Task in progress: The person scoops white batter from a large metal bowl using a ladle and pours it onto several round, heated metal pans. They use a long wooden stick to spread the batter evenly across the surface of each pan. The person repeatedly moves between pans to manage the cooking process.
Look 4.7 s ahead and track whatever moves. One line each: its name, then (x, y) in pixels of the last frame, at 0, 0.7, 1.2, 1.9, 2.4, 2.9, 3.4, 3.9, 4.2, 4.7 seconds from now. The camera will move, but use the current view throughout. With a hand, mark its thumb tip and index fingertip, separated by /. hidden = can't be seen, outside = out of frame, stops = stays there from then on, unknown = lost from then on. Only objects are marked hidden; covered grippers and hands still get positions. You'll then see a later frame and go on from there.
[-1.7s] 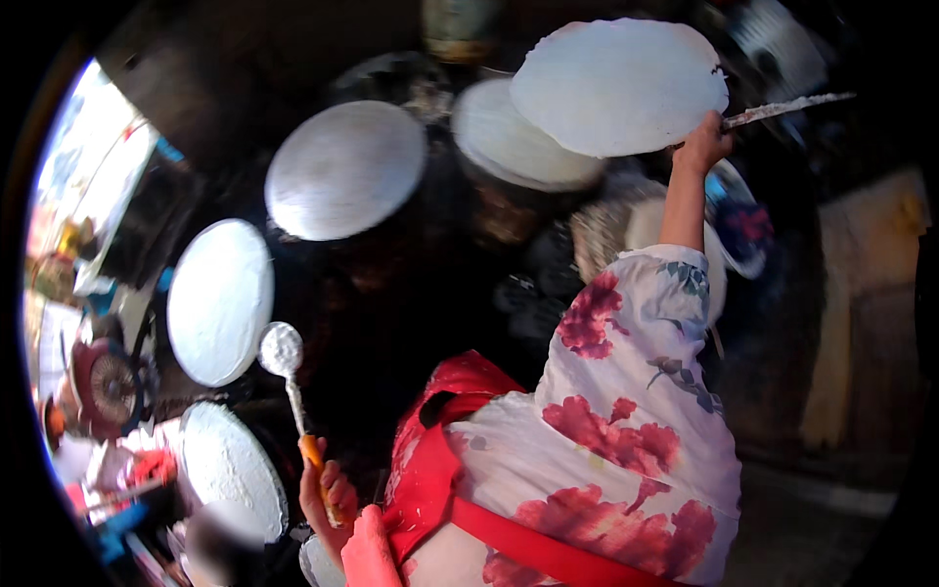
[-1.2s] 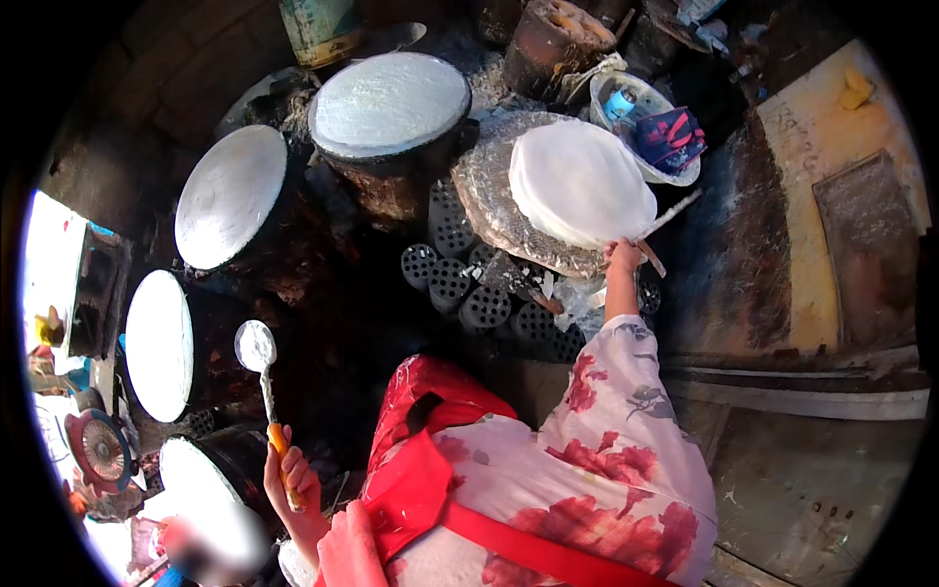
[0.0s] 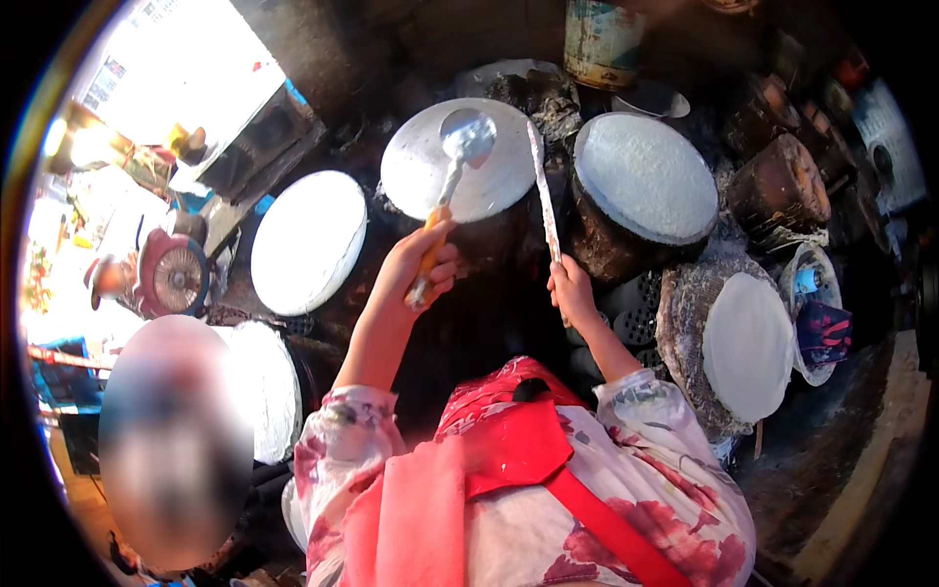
metal ladle with orange handle: (443, 205) (451, 145) (402, 160) (389, 213) (372, 245) (359, 262) (362, 249) (401, 255) (345, 245) (341, 255)
long flat spreading stick: (546, 205) (509, 150) (504, 139) (497, 120) (450, 158) (457, 181) (465, 186) (508, 193) (436, 221) (476, 215)
left hand: (441, 227)/(452, 229) (457, 180)/(444, 156) (414, 201)/(392, 179) (413, 248)/(387, 237) (396, 279)/(382, 270) (380, 292)/(371, 286) (381, 280)/(371, 274) (407, 307)/(387, 274) (359, 288)/(350, 271) (352, 294)/(352, 282)
right hand: (554, 265)/(548, 268) (519, 195)/(524, 195) (520, 188)/(521, 185) (527, 159)/(529, 156) (505, 176)/(505, 177) (525, 182)/(520, 182) (534, 186)/(533, 186) (556, 253)/(559, 253) (462, 264)/(467, 270) (487, 267)/(487, 273)

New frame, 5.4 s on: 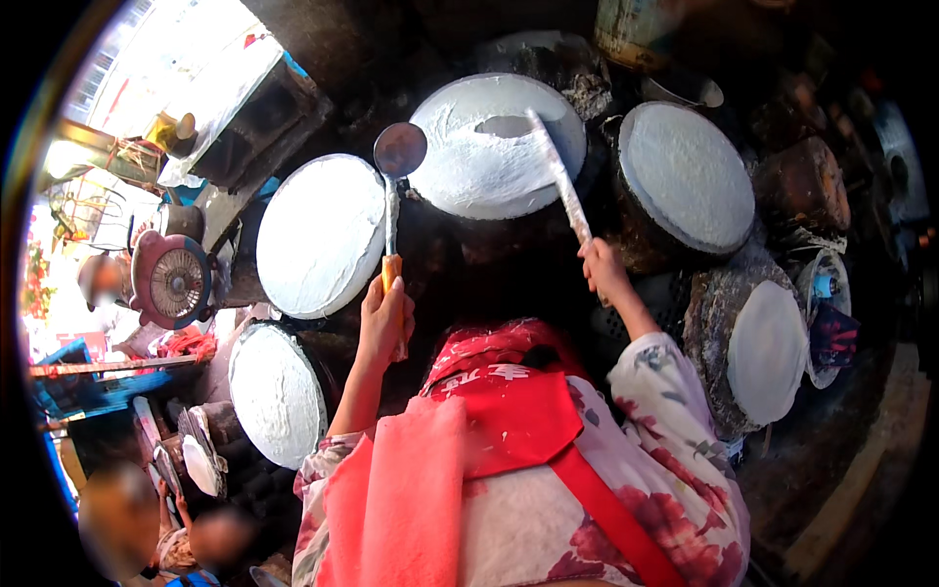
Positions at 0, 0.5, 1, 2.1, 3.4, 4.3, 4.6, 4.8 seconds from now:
metal ladle with orange handle: (392, 239) (403, 237) (403, 229) (413, 255) (402, 230) (369, 214) (325, 308) (312, 379)
long flat spreading stick: (563, 183) (522, 221) (529, 121) (492, 155) (536, 172) (522, 156) (534, 116) (480, 212)
left hand: (398, 283)/(401, 272) (409, 274)/(414, 270) (410, 268)/(414, 262) (414, 298)/(422, 286) (416, 260)/(414, 260) (367, 278)/(389, 240) (336, 356)/(348, 319) (326, 417)/(333, 383)
right hand: (579, 255)/(576, 261) (581, 258)/(589, 263) (561, 164)/(565, 172) (541, 209)/(542, 206) (544, 234)/(552, 237) (551, 218)/(560, 219) (553, 185)/(561, 189) (538, 224)/(548, 222)

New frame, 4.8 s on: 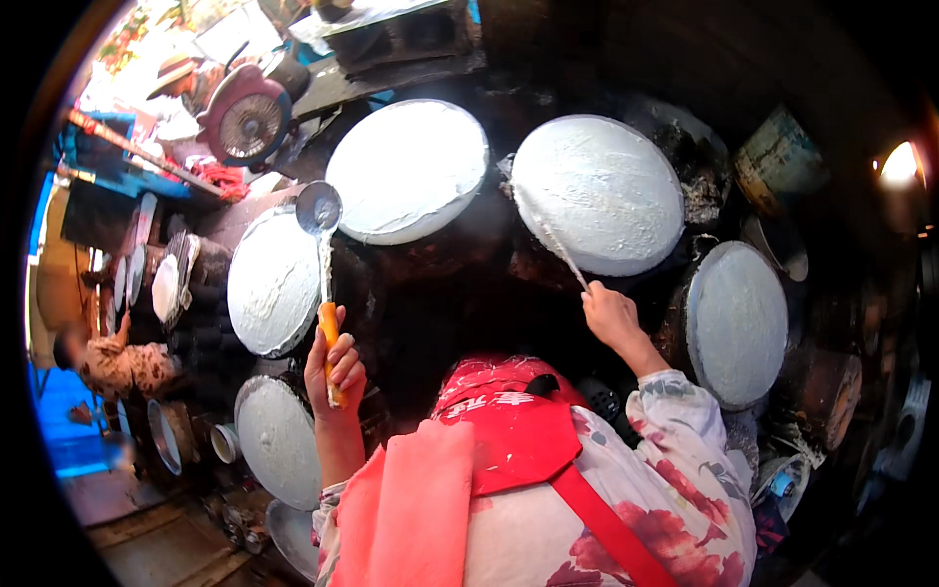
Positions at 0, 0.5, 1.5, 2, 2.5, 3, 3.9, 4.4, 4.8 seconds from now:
metal ladle with orange handle: (326, 291) (255, 405) (259, 500) (263, 498) (247, 468) (279, 388) (371, 463) (375, 461) (320, 452)
long flat spreading stick: (556, 242) (450, 275) (263, 342) (224, 360) (213, 192) (534, 199) outside (763, 520) (767, 488)
thin round white pancake: (276, 280) (276, 280) (276, 280) (279, 284) (260, 233) (508, 279) (683, 540) (679, 530) (679, 530)
left hand: (317, 330)/(342, 306) (263, 431)/(269, 409) (273, 513)/(270, 496) (277, 511)/(273, 494) (263, 487)/(261, 469) (281, 424)/(292, 404) (340, 480)/(369, 473) (347, 487)/(375, 475) (320, 477)/(337, 460)
right hand: (596, 286)/(605, 289) (601, 306)/(609, 310) (292, 335)/(308, 321) (266, 328)/(270, 326) (226, 217)/(228, 215) (492, 251)/(512, 226) (686, 572)/(686, 569) (704, 553)/(705, 554) (713, 509)/(712, 509)

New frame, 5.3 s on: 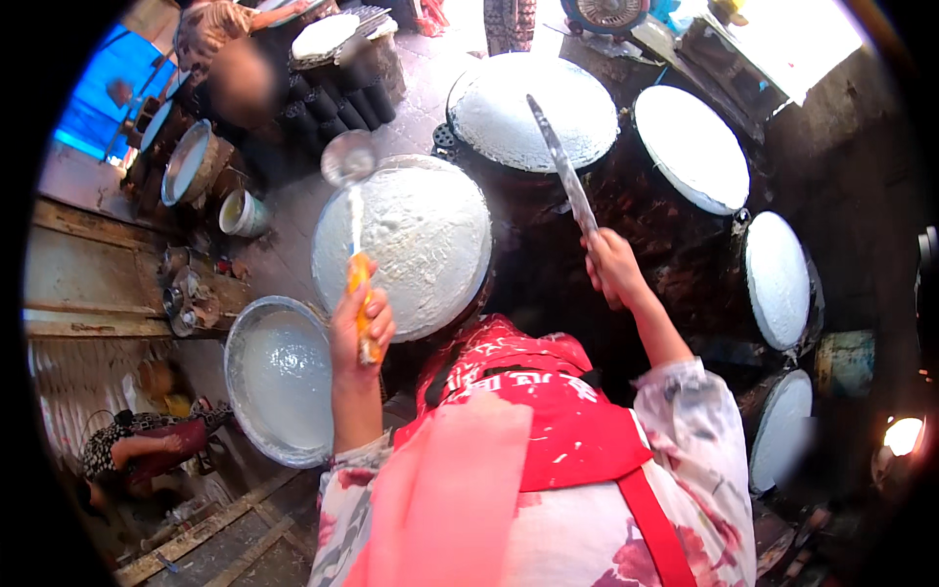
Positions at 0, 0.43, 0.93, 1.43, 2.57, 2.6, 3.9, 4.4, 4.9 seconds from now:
metal ladle with orange handle: (357, 247) (308, 311) (341, 277) (360, 275) (389, 290) (388, 290) (299, 332) (288, 416) (308, 428)
long flat spreading stick: (565, 169) (491, 115) (540, 86) (521, 143) (501, 84) (500, 109) (630, 142) (607, 177) (599, 176)
left hand: (357, 285)/(374, 266) (320, 346)/(327, 322) (356, 312)/(362, 285) (378, 310)/(380, 282) (412, 328)/(412, 296) (411, 328)/(411, 297) (306, 370)/(316, 341) (295, 443)/(301, 421) (322, 440)/(332, 435)
right hand: (594, 233)/(588, 246) (528, 144)/(531, 159) (564, 129)/(567, 141) (562, 143)/(565, 156) (543, 89)/(542, 94) (543, 104)/(544, 109) (625, 185)/(627, 198) (606, 224)/(609, 232) (610, 236)/(609, 247)

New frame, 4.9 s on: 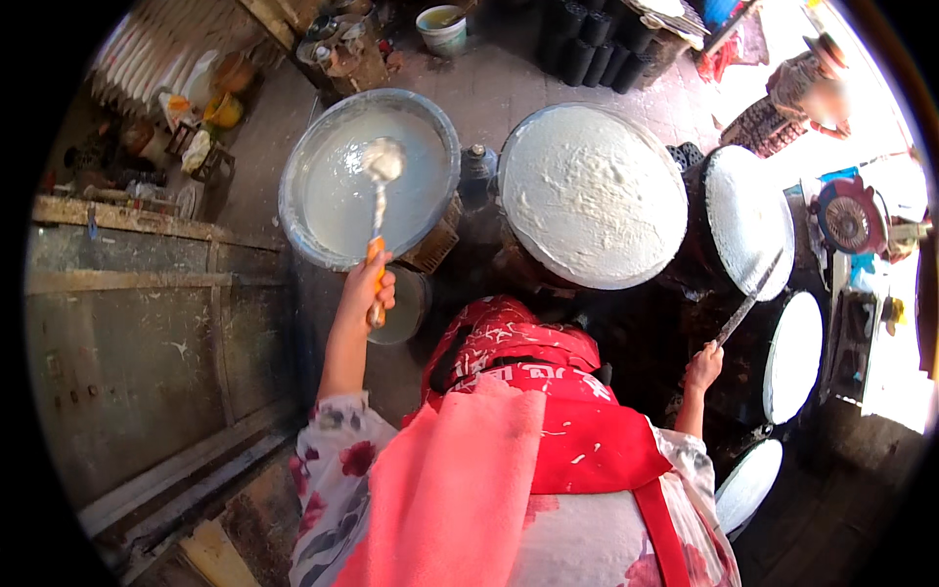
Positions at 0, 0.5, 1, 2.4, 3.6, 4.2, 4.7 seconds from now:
metal ladle with orange handle: (377, 230) (395, 222) (396, 230) (593, 58) (766, 207) (749, 166) (738, 174)
long flat spreading stick: (747, 301) (736, 318) (743, 274) (765, 279) (775, 279) (782, 263) (766, 225)
left hand: (381, 253)/(390, 257) (395, 246)/(388, 244) (379, 249)/(394, 251) (553, 76)/(591, 97) (735, 228)/(757, 203) (717, 196)/(744, 169) (704, 192)/(733, 165)
right hand: (713, 341)/(705, 347) (709, 380)/(701, 386) (709, 329)/(699, 332) (728, 328)/(716, 330) (741, 313)/(734, 318) (753, 301)/(748, 300) (750, 277)/(745, 277)

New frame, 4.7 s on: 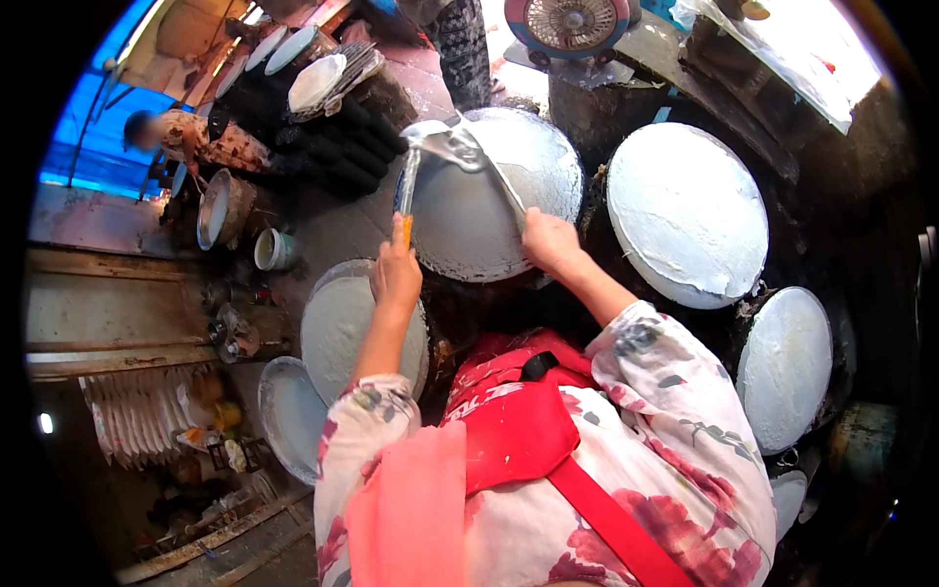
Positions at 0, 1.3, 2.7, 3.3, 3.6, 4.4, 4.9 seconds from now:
metal ladle with orange handle: (406, 201) (427, 242) (386, 310) (392, 313) (424, 314) (401, 240) (421, 226)
long flat spreading stick: (496, 169) (493, 194) (494, 152) (483, 218) (542, 243) (550, 203) (522, 228)
left hand: (405, 252)/(388, 212) (430, 295)/(413, 257) (420, 363)/(385, 342) (423, 356)/(403, 340) (445, 368)/(421, 346) (418, 287)/(417, 277) (428, 266)/(434, 257)
right hand: (536, 224)/(538, 225) (534, 219)/(540, 230) (555, 190)/(559, 191) (553, 222)/(559, 219) (633, 260)/(638, 254) (572, 264)/(572, 274) (576, 267)/(581, 269)

